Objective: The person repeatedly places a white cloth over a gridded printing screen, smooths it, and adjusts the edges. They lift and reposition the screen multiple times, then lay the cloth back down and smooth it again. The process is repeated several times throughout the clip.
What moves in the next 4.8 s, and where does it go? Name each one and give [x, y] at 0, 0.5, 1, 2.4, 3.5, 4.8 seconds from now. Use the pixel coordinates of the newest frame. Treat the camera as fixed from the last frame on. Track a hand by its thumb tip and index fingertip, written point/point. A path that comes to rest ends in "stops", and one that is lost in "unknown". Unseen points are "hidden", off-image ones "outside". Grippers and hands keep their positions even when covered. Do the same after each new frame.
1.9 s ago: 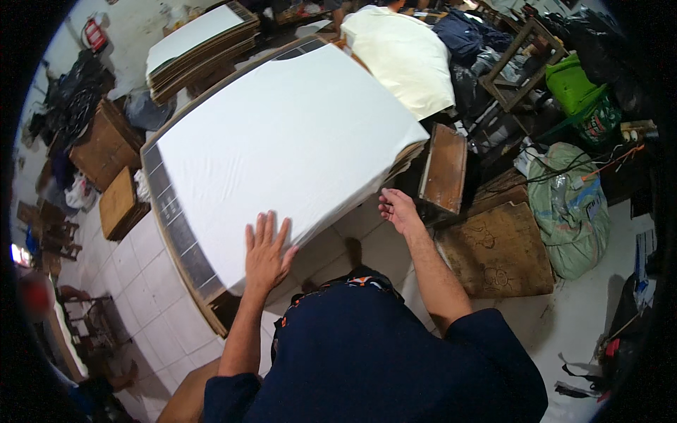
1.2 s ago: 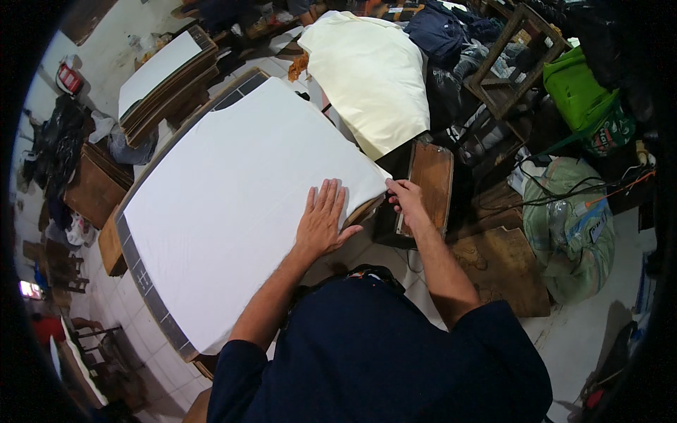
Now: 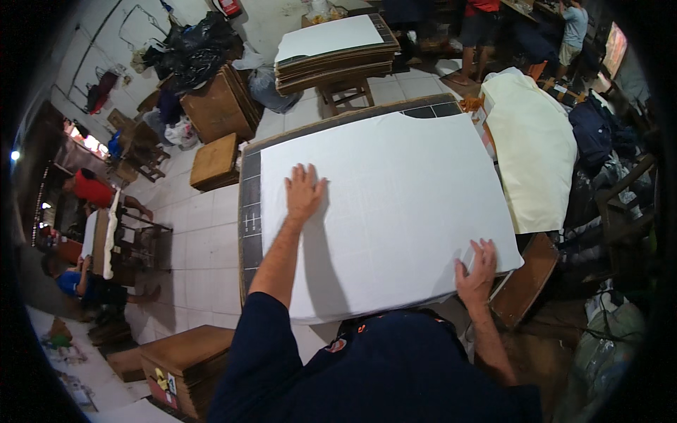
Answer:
white cloth panel: [381, 211] [375, 212] [379, 204] [368, 207] stops
left hand: [324, 181]/[309, 165] [286, 159]/[269, 151] [360, 142]/[336, 130] [435, 268]/[429, 244] [290, 365]/[286, 360] [270, 341]/[266, 334]
right hand: [466, 261]/[476, 243] [465, 268]/[471, 247] [463, 269]/[470, 247] [489, 229]/[493, 214] [266, 308]/[255, 288] [246, 309]/[257, 301]

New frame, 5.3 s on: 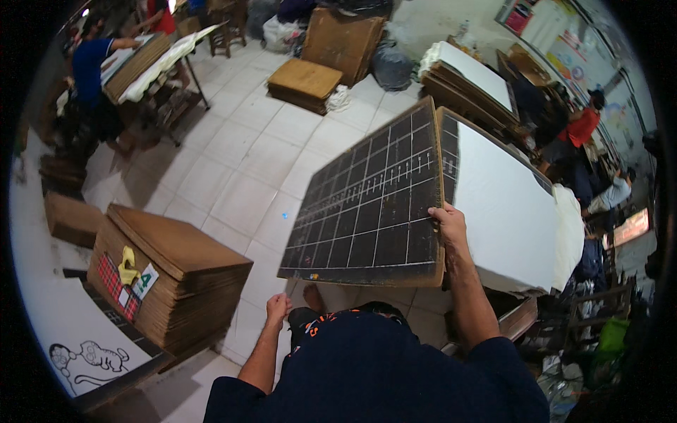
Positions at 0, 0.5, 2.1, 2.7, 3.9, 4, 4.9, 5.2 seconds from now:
black gridded board: [365, 206] [497, 166] [492, 229] [473, 210] [488, 212] stops
left hand: [284, 291]/[286, 294] [358, 233]/[383, 236] [422, 220]/[416, 225] [413, 211]/[400, 197] [356, 236]/[357, 244] [366, 276]/[365, 280] [380, 319]/[374, 318] [400, 329]/[393, 329]
right hand: [429, 209]/[426, 206] [483, 316]/[476, 303] [561, 324]/[556, 319] [543, 292]/[538, 295] [504, 324]/[501, 324] [484, 342]/[480, 342] [492, 358]/[486, 355] [505, 355]/[500, 356]

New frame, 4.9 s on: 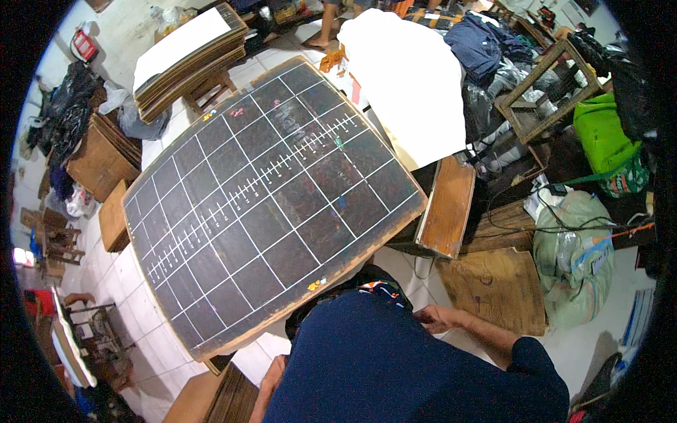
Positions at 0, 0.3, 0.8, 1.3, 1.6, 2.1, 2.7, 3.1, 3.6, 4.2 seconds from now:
white cloth panel: [404, 85] [404, 85] [404, 85] [404, 85] [408, 86] [407, 86] [408, 85] [408, 79] [413, 82] [402, 71]
left hand: [292, 360]/[290, 359] [308, 359]/[307, 359] [333, 360]/[333, 361] [342, 357]/[342, 353] [330, 323]/[330, 322] [305, 228]/[303, 224] [302, 222]/[300, 220] [401, 143]/[385, 128] [428, 114]/[409, 117] [396, 60]/[395, 76]
right hand: [418, 327]/[410, 325] [435, 310]/[428, 315] [464, 269]/[467, 272] [457, 251]/[464, 252] [419, 169]/[415, 162] [418, 159]/[417, 157] [411, 155]/[421, 160] [434, 120]/[431, 120] [471, 112]/[469, 110] [478, 78]/[471, 73]

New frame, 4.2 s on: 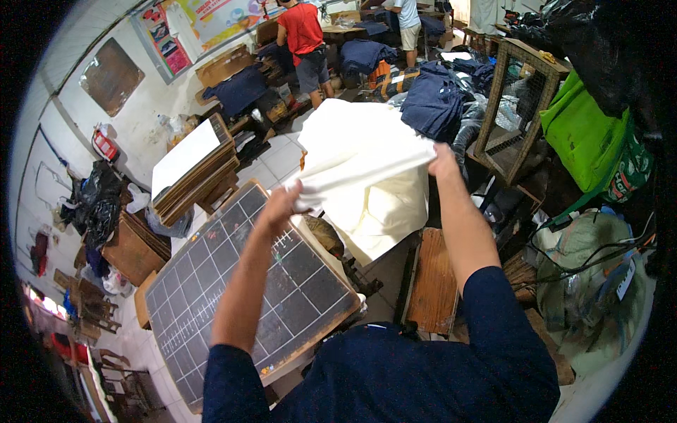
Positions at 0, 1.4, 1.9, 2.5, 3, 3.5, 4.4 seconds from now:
white cloth panel: [360, 159] [286, 293] [247, 372] [222, 349] [196, 287] [218, 304] [228, 339]
left hand: [298, 177]/[309, 188] [174, 373]/[183, 360] outside [121, 399]/[124, 388] [138, 378]/[145, 372] [182, 383]/[188, 382] [135, 401]/[137, 395]
right hand: [433, 138]/[425, 135] [381, 216]/[369, 215] [393, 262]/[379, 248] [280, 226]/[281, 217] [280, 260]/[279, 248] [306, 278]/[297, 264] [389, 223]/[374, 219]

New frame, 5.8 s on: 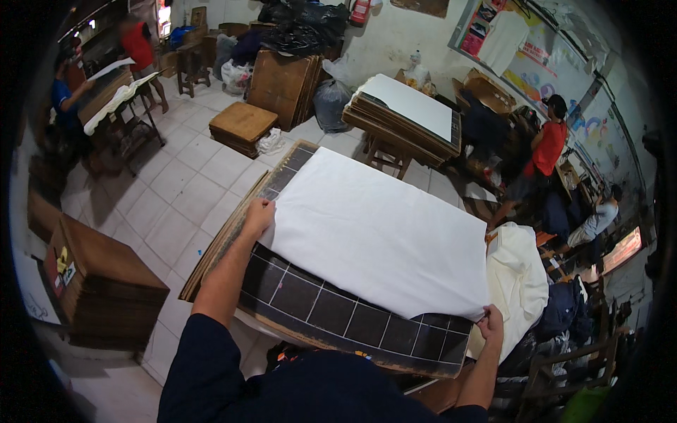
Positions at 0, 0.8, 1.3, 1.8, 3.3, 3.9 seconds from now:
white cloth panel: [381, 238] [374, 251] [368, 265] [367, 270] stops
left hand: [272, 201]/[270, 204] [249, 244]/[241, 229] [233, 276]/[226, 258] [229, 285]/[221, 266] [245, 287]/[235, 270] [363, 227]/[366, 205]
right hand: [486, 301]/[479, 301] [485, 324]/[480, 333] [479, 344]/[476, 352] [475, 354]/[471, 360] [440, 336]/[453, 328] [396, 233]/[400, 215]

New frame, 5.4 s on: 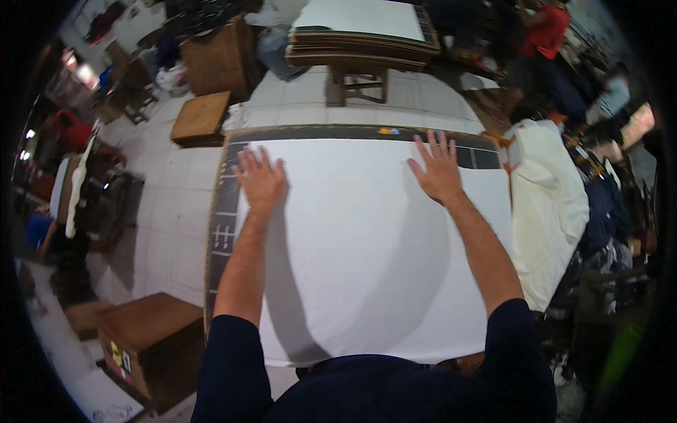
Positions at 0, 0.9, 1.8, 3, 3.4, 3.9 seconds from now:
white cloth panel: [370, 243] [350, 243] [351, 258] [347, 261] [336, 262] [336, 254]
left hand: [282, 164]/[262, 148] [283, 263]/[253, 245] [253, 326]/[230, 322] [243, 332]/[228, 324] stops
right hand: [409, 166]/[418, 138] [413, 228]/[419, 197] [397, 306]/[397, 277] [413, 254]/[419, 232] [282, 211]/[274, 182] [257, 275]/[239, 256]

